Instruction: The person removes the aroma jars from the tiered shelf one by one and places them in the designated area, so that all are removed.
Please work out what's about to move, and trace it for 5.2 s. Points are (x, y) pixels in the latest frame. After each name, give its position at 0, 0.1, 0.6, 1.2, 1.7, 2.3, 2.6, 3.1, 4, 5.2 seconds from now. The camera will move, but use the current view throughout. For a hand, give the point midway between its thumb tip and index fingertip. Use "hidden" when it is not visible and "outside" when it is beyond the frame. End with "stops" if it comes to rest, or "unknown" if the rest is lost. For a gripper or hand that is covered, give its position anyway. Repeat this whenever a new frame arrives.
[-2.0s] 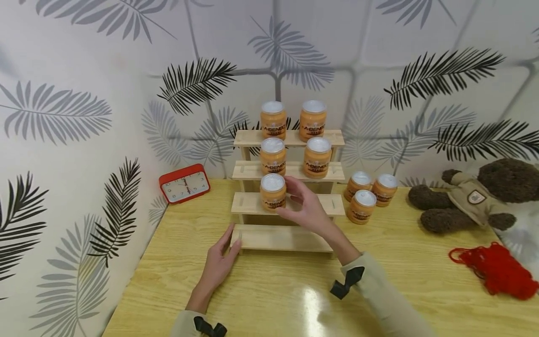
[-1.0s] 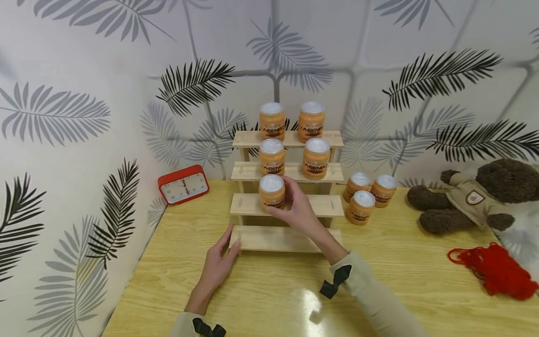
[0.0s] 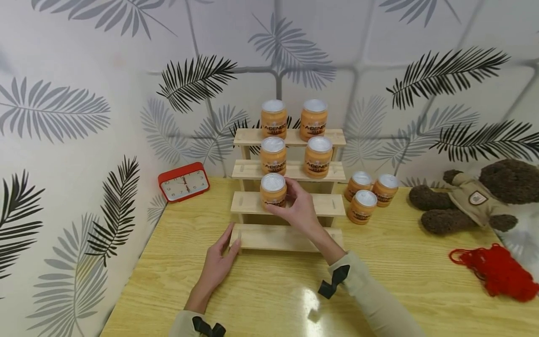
orange aroma jar with silver lid: (274, 190) (274, 190) (279, 192) (293, 195) (312, 197) (337, 199) (349, 198) (371, 200) (398, 202) (392, 211)
right hand: (274, 190) (273, 191) (277, 191) (291, 194) (308, 195) (332, 196) (343, 195) (364, 196) (390, 197) (385, 206)

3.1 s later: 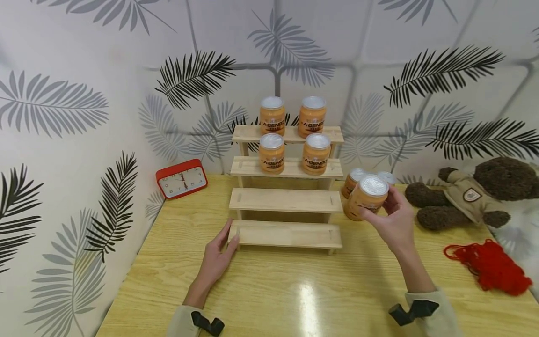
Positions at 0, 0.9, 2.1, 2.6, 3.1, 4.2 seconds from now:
orange aroma jar with silver lid: (369, 196) (394, 197) (389, 206) stops
right hand: (362, 193) (386, 194) (382, 203) (379, 202) (386, 201) (368, 178)

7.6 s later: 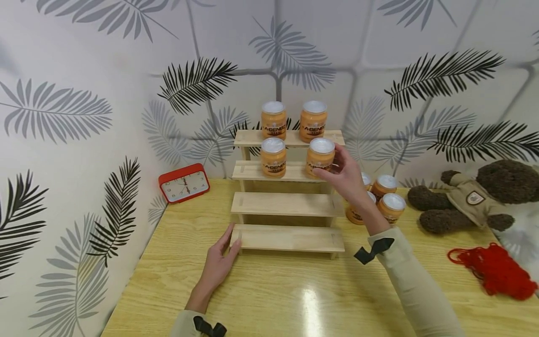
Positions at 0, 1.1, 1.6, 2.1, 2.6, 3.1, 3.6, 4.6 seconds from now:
orange aroma jar with silver lid: (320, 158) (341, 166) (351, 173) (361, 184) (370, 203) (373, 227) (370, 236) (369, 233)
right hand: (317, 158) (336, 164) (345, 171) (355, 179) (363, 196) (366, 219) (364, 229) (364, 225)

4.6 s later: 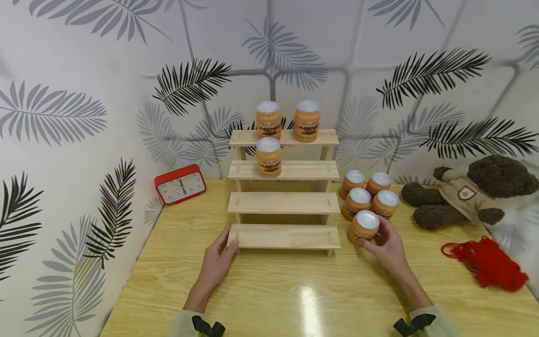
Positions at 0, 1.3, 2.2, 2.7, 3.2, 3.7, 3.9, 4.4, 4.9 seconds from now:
orange aroma jar with silver lid: (363, 228) (354, 220) stops
right hand: (359, 222) (362, 205) (327, 187) (308, 178) (288, 164) (274, 159) (271, 158) stops

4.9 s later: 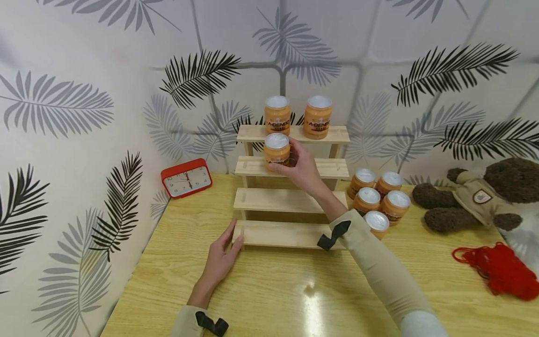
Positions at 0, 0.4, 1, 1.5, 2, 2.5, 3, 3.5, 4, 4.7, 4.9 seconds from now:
orange aroma jar with silver lid: (277, 152) (278, 153) (285, 154) (296, 157) (311, 163) (327, 168) (341, 176) (353, 181) (368, 192) (395, 206) (402, 209)
right hand: (276, 152) (277, 153) (283, 154) (294, 157) (307, 162) (322, 167) (334, 174) (346, 180) (361, 187) (385, 201) (391, 204)

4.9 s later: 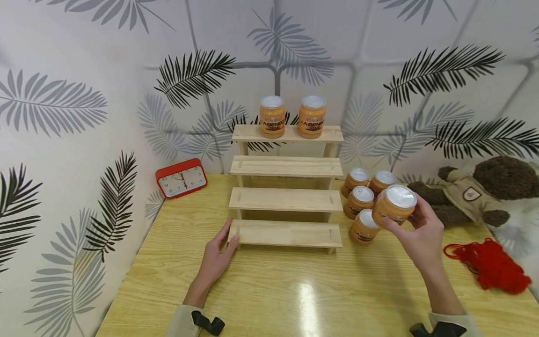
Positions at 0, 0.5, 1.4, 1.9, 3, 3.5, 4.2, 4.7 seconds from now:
orange aroma jar with silver lid: (395, 207) (406, 215) (402, 228) (398, 229) stops
right hand: (384, 202) (394, 209) (394, 222) (390, 223) (403, 210) (391, 188) (363, 162) (350, 142)

